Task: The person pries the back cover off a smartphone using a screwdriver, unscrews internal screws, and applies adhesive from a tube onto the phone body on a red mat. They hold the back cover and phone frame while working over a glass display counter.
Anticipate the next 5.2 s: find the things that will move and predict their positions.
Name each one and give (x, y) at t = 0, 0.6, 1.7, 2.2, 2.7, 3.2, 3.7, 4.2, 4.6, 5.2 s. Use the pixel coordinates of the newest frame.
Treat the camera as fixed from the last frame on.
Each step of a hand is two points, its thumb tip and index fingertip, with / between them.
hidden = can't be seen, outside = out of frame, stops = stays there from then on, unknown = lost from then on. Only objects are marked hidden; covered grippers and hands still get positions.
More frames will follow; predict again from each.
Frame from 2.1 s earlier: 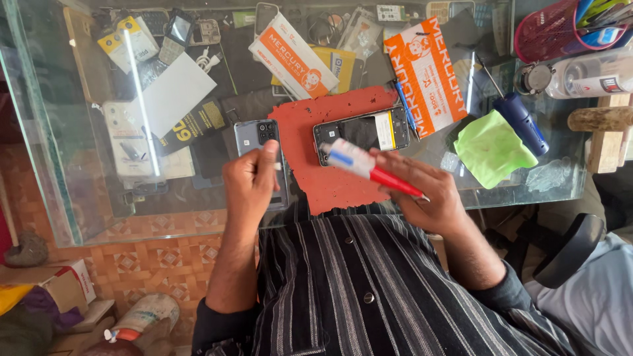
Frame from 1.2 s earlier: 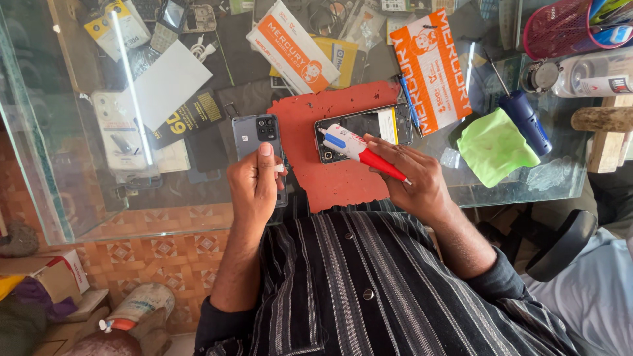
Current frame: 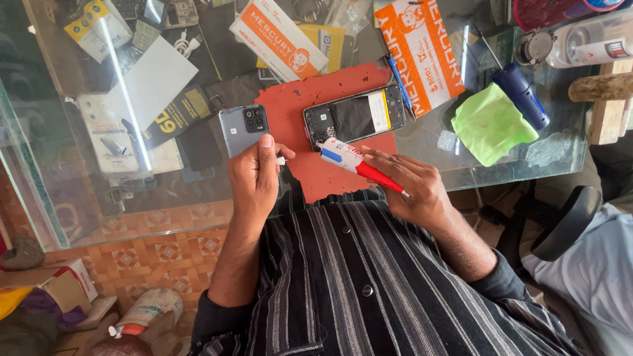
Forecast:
red and white adhesive tube: (360, 166) (362, 177) (370, 178) (380, 177) (384, 178) (384, 177) (393, 175) (406, 170) (418, 167) (428, 149)
small white tube cap: (281, 160) (288, 160) (287, 158) (288, 156) (289, 155) (290, 154) (289, 151) (286, 147) (285, 145) (291, 143)
left hand: (267, 136)/(284, 158) (276, 135)/(292, 154) (279, 133)/(292, 156) (280, 131)/(295, 152) (281, 130)/(296, 150) (284, 129)/(297, 150) (283, 128)/(293, 145) (279, 122)/(290, 141) (278, 120)/(291, 138) (283, 120)/(294, 124)
right hand: (380, 178)/(369, 155) (381, 190)/(373, 167) (376, 189)/(382, 170) (383, 188)/(392, 171) (387, 189)/(396, 171) (385, 189)/(395, 171) (394, 184)/(408, 168) (408, 181)/(420, 164) (422, 176)/(433, 161) (428, 161)/(443, 145)

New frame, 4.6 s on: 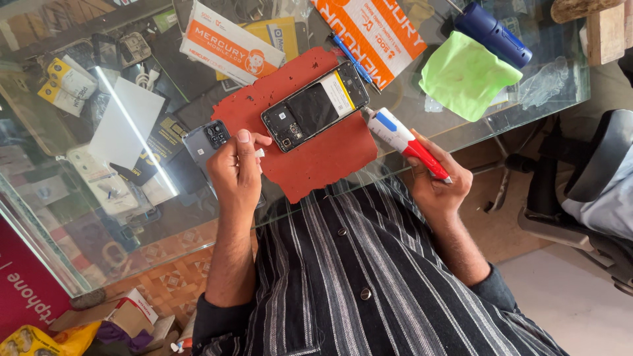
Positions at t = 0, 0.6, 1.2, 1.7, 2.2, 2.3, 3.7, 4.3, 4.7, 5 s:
red and white adhesive tube: (405, 143) (410, 124) (405, 101) (409, 117) (416, 132) (417, 132) (321, 125) (327, 98) (338, 92) (350, 87)
small white tube cap: (259, 153) (264, 150) (269, 150) stops
left hand: (244, 131)/(265, 144) (248, 130)/(265, 130) (253, 129)/(268, 127) (250, 130)/(266, 124) (249, 129)/(265, 125) (249, 128)/(265, 126) (252, 135)/(274, 122) (250, 133)/(276, 126) (247, 134)/(272, 122) (248, 133)/(272, 121)
right hand: (412, 153)/(420, 134) (411, 137)/(424, 116) (409, 113)/(419, 92) (415, 128)/(423, 107) (424, 143)/(429, 124) (424, 143)/(430, 125) (332, 135)/(328, 107) (334, 107)/(335, 82) (348, 97)/(349, 75) (358, 93)/(358, 72)

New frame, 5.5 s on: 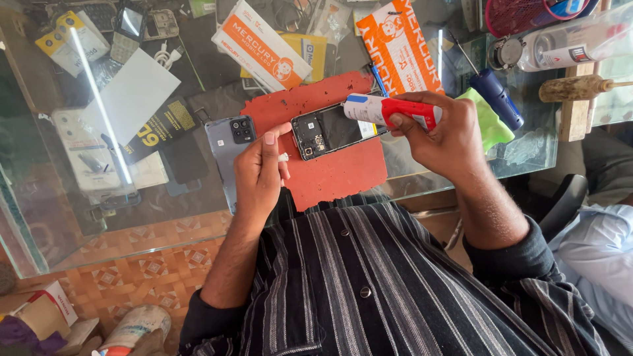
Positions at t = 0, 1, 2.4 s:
red and white adhesive tube: (387, 111) (411, 104) (430, 108)
right hand: (393, 116)/(396, 103) (416, 108)/(419, 96) (437, 112)/(438, 101)

